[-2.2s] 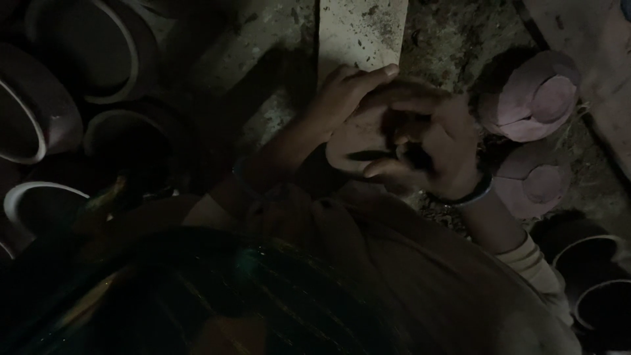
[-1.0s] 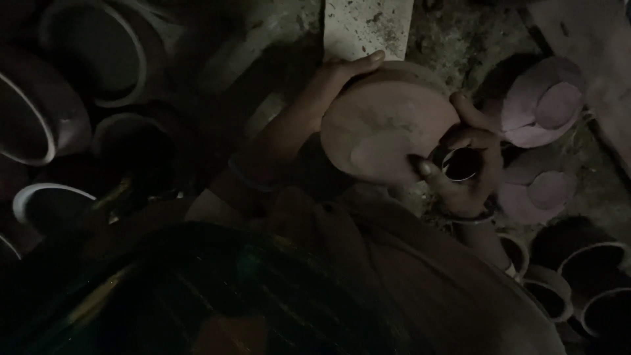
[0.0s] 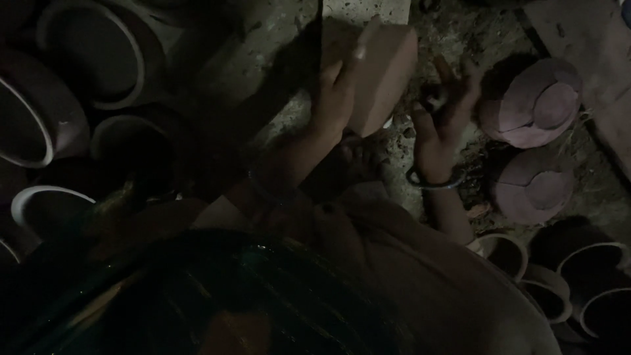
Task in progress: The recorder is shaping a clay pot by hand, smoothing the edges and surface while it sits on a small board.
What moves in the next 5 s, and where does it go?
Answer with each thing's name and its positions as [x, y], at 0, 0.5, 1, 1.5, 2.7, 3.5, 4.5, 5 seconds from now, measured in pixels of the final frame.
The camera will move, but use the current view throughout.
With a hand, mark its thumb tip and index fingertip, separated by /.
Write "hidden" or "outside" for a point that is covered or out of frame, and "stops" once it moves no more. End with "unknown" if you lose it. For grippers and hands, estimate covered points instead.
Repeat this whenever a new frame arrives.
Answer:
shallow brown clay pot: [377, 77] [371, 76] [364, 71] [374, 92] [365, 65] [362, 68] [362, 69] [350, 66]
left hand: [358, 56]/[355, 88] [358, 56]/[363, 63] [339, 54]/[354, 39] [356, 76]/[364, 74] [346, 40]/[339, 32] [347, 49]/[358, 33] [357, 52]/[354, 39] [337, 37]/[346, 32]
right hand: [420, 108]/[465, 68] [392, 100]/[404, 64] [383, 61]/[390, 22] [403, 35]/[396, 18] [387, 72]/[395, 27] [390, 93]/[402, 53] [387, 28]/[386, 8] [367, 58]/[376, 17]

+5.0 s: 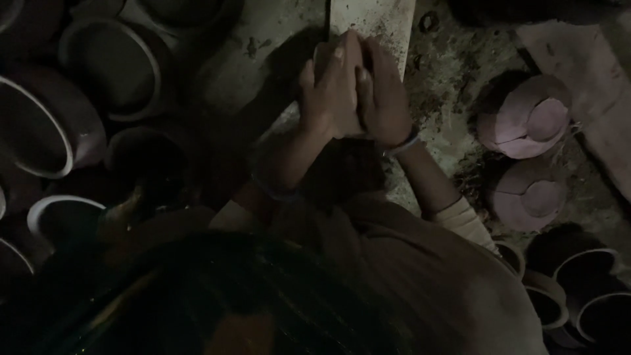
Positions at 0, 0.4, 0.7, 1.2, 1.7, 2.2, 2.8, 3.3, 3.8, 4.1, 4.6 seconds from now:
shallow brown clay pot: [345, 84] [358, 89] [354, 85] [350, 84] [353, 87] [350, 72] [358, 85] [364, 86] [398, 96] [395, 115] [371, 96]
left hand: [332, 58]/[340, 53] [350, 76]/[334, 56] [349, 71]/[347, 58] [333, 59]/[354, 43] [340, 60]/[339, 59] [322, 54]/[327, 44] [345, 70]/[337, 58] [351, 71]/[338, 63] [356, 86]/[358, 85] [387, 98]/[371, 105] [345, 69]/[355, 67]
right hand: [360, 77]/[367, 40] [378, 53]/[374, 41] [376, 62]/[378, 36] [362, 76]/[372, 34] [391, 88]/[390, 68] [414, 103]/[430, 80] [413, 70]/[414, 59] [419, 80]/[419, 84] [441, 90]/[424, 91] [459, 82]/[442, 83] [419, 116]/[404, 124]

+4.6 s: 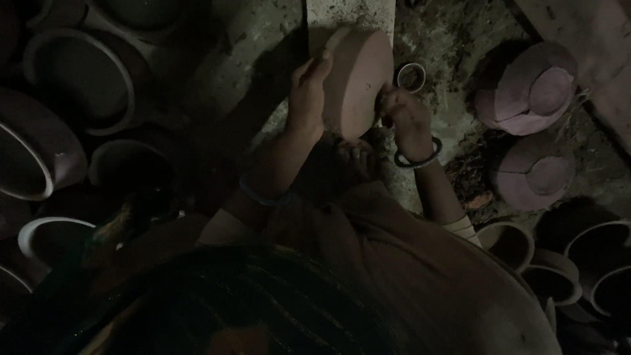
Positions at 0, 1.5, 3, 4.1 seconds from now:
left hand: [325, 57]/[337, 53] [329, 52]/[341, 66] [326, 50]/[326, 75] [326, 54]/[338, 61]
right hand: [407, 102]/[393, 111] [362, 84]/[369, 40] [394, 95]/[404, 52] [371, 70]/[376, 37]

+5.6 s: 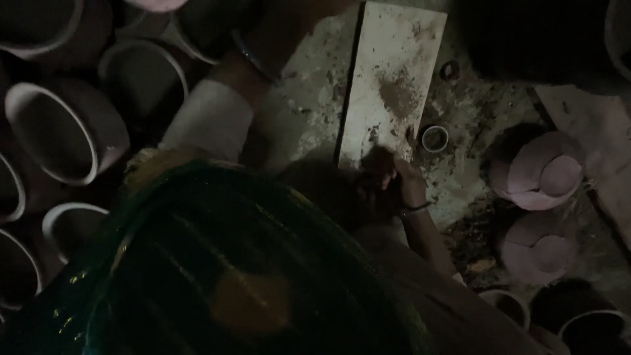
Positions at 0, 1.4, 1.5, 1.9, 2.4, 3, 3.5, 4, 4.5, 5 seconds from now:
metal ring scraper: [435, 139] [433, 121] [431, 115] [445, 118] [461, 122] [422, 69] [419, 162] [400, 70] [447, 151] [445, 134]
shallow pinkish clay pot: hidden hidden hidden [388, 12] [406, 88] [395, 116] [388, 110] [386, 123] [391, 121] [395, 128]
left hand: [407, 9]/[413, 12] outside outside outside [406, 133]/[403, 122] [376, 152]/[371, 151] [388, 160]/[391, 151] [371, 181]/[380, 158] [386, 185]/[393, 164] [382, 175]/[385, 158]
right hand: [399, 157]/[394, 176] [426, 132]/[441, 107] [420, 127]/[446, 103] [344, 148]/[340, 133] [468, 115]/[472, 104] [407, 84]/[407, 63] [415, 166]/[434, 145] [384, 78]/[383, 49] [438, 150]/[452, 128] [454, 143]/[467, 122]

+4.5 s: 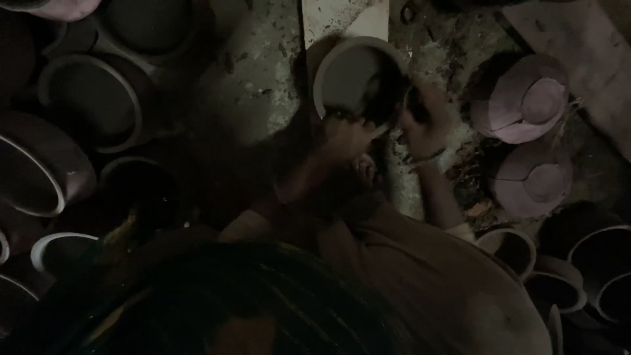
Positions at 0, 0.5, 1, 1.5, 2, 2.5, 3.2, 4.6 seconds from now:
metal ring scraper: [414, 104] [408, 85] [401, 65] [394, 44] [409, 104] [402, 79] [389, 40] hidden
left hand: [369, 153]/[371, 130] [359, 144]/[360, 124] [347, 133]/[348, 132] [363, 139]/[353, 128] [379, 129]/[368, 123] [354, 133]/[350, 128] [360, 137]/[354, 124] [353, 120]/[355, 117]
right hand: [405, 104]/[416, 77] [426, 93]/[437, 68] [350, 42]/[334, 33] [382, 56]/[368, 32] [406, 108]/[417, 81] [408, 52]/[391, 22] [369, 50]/[357, 32] [325, 74]/[306, 67]

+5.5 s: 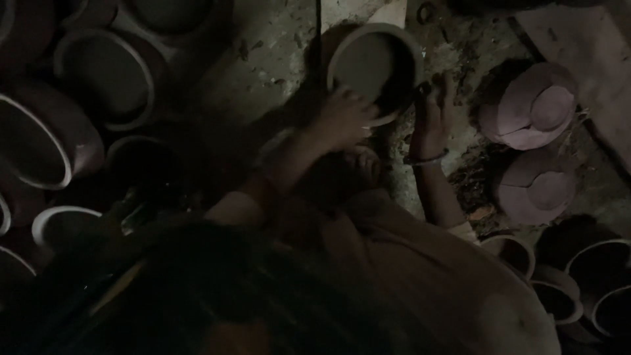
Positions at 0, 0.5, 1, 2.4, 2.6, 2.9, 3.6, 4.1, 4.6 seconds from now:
metal ring scraper: hidden hidden hidden hidden hidden hidden hidden [435, 73] [424, 83]
shallow pinkish clay pot: [375, 74] [375, 72] [384, 77] [376, 82] [376, 81] [375, 79] [409, 108] [378, 87] [372, 91]
left hand: [364, 126]/[372, 110] [356, 122]/[360, 116] [363, 123]/[361, 121] [359, 128]/[358, 122] [364, 129]/[360, 120] [375, 137]/[361, 119] [406, 101]/[392, 108] [385, 95]/[374, 81] [370, 86]/[356, 92]
right hand: [431, 99]/[444, 73] [399, 22]/[391, 4] [409, 31]/[399, 6] [373, 23]/[357, 11] [346, 50]/[327, 40] [414, 87]/[420, 57] [450, 79]/[436, 70] [422, 77]/[437, 49] [412, 90]/[422, 65]

